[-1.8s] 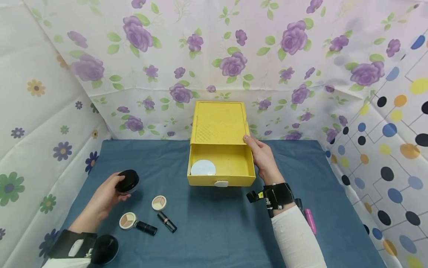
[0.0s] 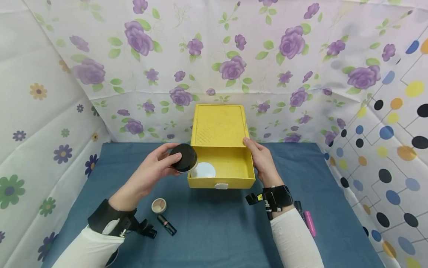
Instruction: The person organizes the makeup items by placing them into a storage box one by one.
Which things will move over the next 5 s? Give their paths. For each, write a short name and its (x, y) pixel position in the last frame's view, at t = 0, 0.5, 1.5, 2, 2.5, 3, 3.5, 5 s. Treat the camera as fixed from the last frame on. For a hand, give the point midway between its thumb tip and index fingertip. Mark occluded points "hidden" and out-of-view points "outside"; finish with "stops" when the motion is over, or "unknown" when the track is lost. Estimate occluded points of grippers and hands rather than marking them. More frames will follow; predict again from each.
round black-lidded powder jar: (183, 159) (207, 157) (224, 161) (225, 160) (230, 163) (234, 164) (238, 168) (240, 170)
left hand: (180, 150) (205, 149) (224, 152) (226, 151) (230, 153) (234, 154) (236, 159) (237, 159)

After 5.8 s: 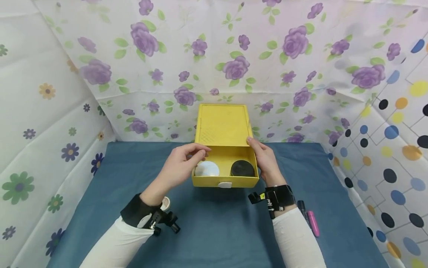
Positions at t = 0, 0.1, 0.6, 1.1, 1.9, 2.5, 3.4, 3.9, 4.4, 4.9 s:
round glossy black powder jar: (109, 250) (109, 250) (109, 250) (109, 250) (109, 250) (109, 250) (110, 249) (110, 248) (109, 246) (105, 239)
left hand: (206, 151) (202, 152) (179, 158) (149, 172) (120, 190) (111, 216) (115, 236) (116, 244) (116, 242) (114, 235)

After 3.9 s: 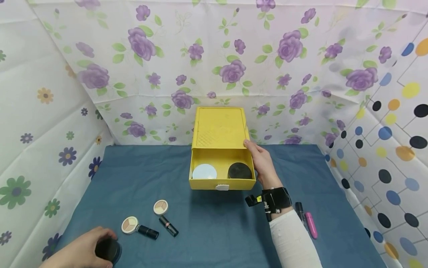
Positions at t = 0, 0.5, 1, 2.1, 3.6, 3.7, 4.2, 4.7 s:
round glossy black powder jar: (107, 251) (106, 249) (102, 242) (113, 213) (198, 169) (203, 169) (218, 162) (220, 162)
left hand: (114, 247) (114, 246) (112, 239) (124, 205) (203, 170) (209, 169) (224, 162) (225, 165)

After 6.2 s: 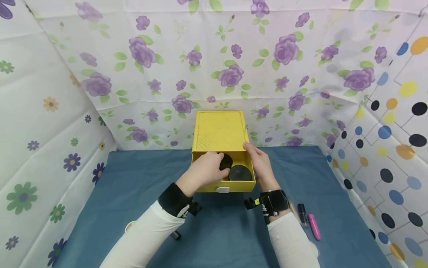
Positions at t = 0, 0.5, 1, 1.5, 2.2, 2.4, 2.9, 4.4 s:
yellow drawer with white handle: (223, 174) (223, 174) (223, 174) (223, 174) (223, 174) (223, 174) (223, 174) (223, 165)
left hand: (225, 164) (224, 163) (224, 163) (218, 164) (198, 168) (202, 180) (226, 197) (227, 172)

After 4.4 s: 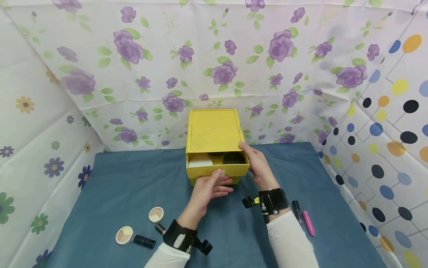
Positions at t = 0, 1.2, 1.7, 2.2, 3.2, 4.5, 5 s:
left hand: (222, 173) (221, 160) (221, 160) (221, 160) (217, 175) stops

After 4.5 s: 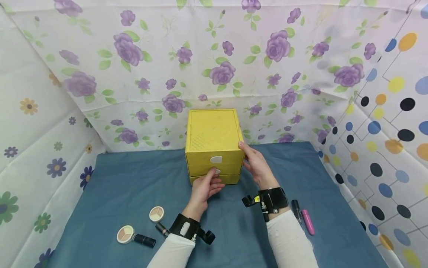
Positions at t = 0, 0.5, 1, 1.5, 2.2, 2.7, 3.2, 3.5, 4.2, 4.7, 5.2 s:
yellow drawer with white handle: (215, 170) (215, 171) (215, 174) (215, 175) (217, 178) (217, 182) stops
left hand: (215, 171) (215, 171) (214, 176) (215, 178) (216, 186) (217, 193) (217, 195) (217, 196) (217, 197) (219, 209) (188, 212)

